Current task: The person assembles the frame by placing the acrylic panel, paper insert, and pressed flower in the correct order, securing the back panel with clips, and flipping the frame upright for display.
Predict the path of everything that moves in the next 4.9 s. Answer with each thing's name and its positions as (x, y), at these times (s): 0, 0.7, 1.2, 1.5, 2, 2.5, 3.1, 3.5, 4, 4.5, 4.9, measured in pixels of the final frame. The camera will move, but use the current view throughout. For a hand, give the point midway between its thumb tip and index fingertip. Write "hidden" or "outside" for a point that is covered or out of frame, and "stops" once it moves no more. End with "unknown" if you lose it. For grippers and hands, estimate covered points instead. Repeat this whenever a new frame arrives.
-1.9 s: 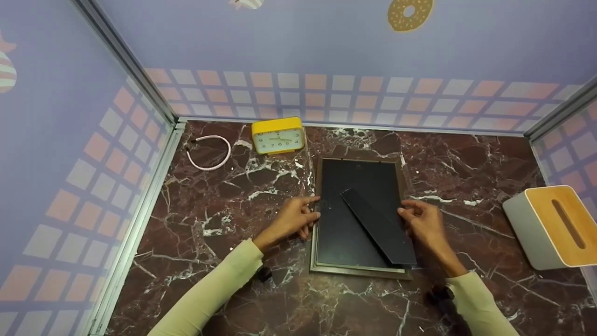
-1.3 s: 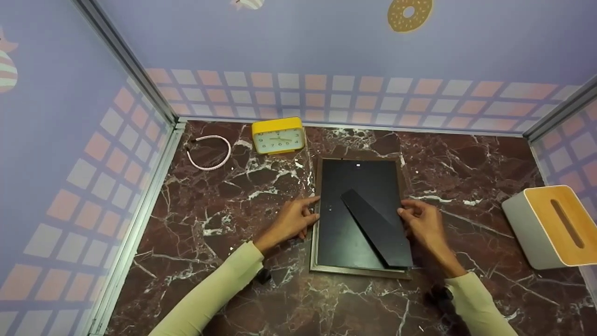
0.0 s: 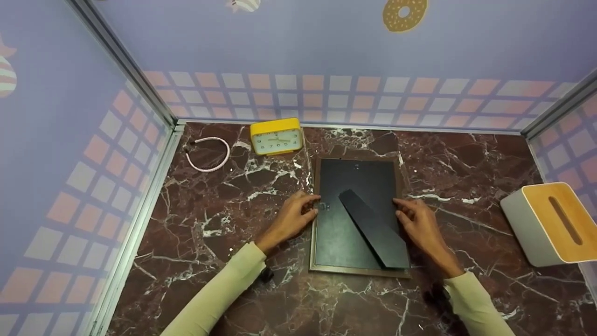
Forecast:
right hand: (392, 201) (382, 217) (356, 239) (346, 252) (341, 257) (342, 258) (341, 257) (342, 258) (366, 245) (378, 256) (387, 246)

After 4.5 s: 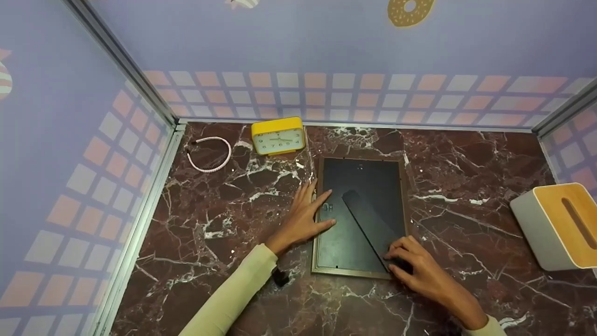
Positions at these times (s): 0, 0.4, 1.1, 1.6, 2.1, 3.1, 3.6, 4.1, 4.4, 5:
right hand: (383, 259) (392, 249) (401, 240) (401, 237) (402, 246) (403, 247) (404, 212) (399, 183) stops

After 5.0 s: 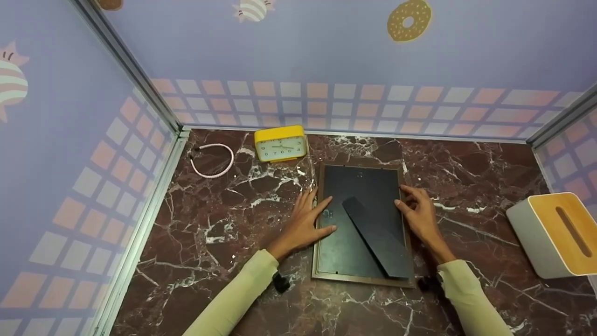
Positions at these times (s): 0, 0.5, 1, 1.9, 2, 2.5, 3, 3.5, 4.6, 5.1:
right hand: (395, 189) (394, 189) (393, 186) (378, 172) (377, 171) (377, 172) (377, 174) (363, 166) (340, 168) (341, 168)

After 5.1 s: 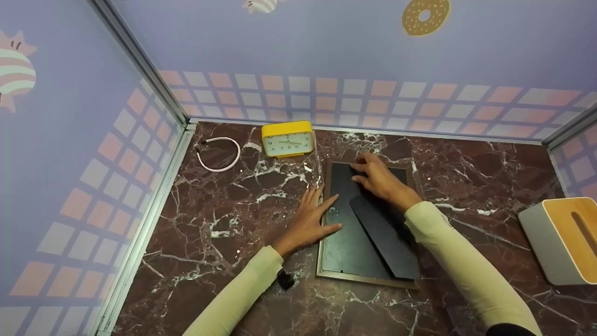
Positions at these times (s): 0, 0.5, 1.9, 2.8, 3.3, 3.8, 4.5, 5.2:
right hand: (349, 166) (365, 166) (402, 203) stops

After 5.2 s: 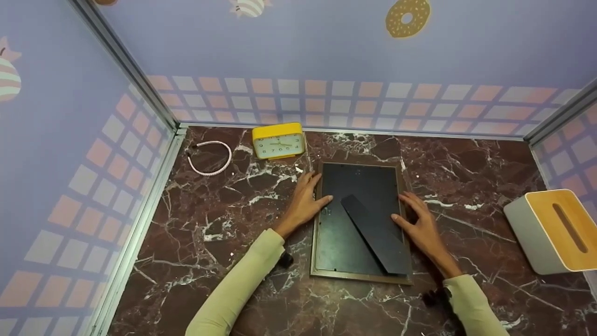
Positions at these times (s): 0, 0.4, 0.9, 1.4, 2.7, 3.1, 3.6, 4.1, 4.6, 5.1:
black back panel with stand: (360, 217) (360, 217) (360, 217) (360, 217) (360, 217) (364, 199) (367, 175) (370, 152) (379, 148) (391, 193)
brown wooden picture frame: (360, 219) (360, 219) (360, 219) (360, 219) (360, 219) (364, 201) (367, 175) (368, 149) (373, 144) (386, 162)
left hand: (323, 181) (323, 182) (324, 181) (323, 181) (315, 185) (316, 171) (316, 157) (315, 150) (326, 168) (349, 193)
right hand: (392, 202) (391, 201) (391, 199) (392, 200) (369, 224) (374, 212) (378, 192) (379, 184) (384, 192) (398, 203)

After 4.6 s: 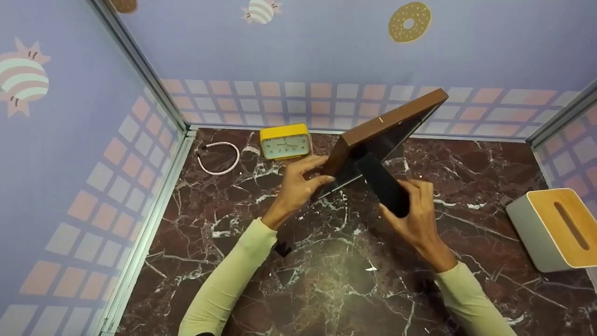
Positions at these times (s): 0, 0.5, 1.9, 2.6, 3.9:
black back panel with stand: (382, 147) (395, 191) hidden hidden hidden
brown wooden picture frame: (377, 143) (390, 160) (398, 179) (396, 179) (379, 189)
left hand: (331, 165) (353, 189) (358, 189) (358, 175) (365, 137)
right hand: (388, 189) (401, 200) (433, 205) (431, 206) (451, 202)

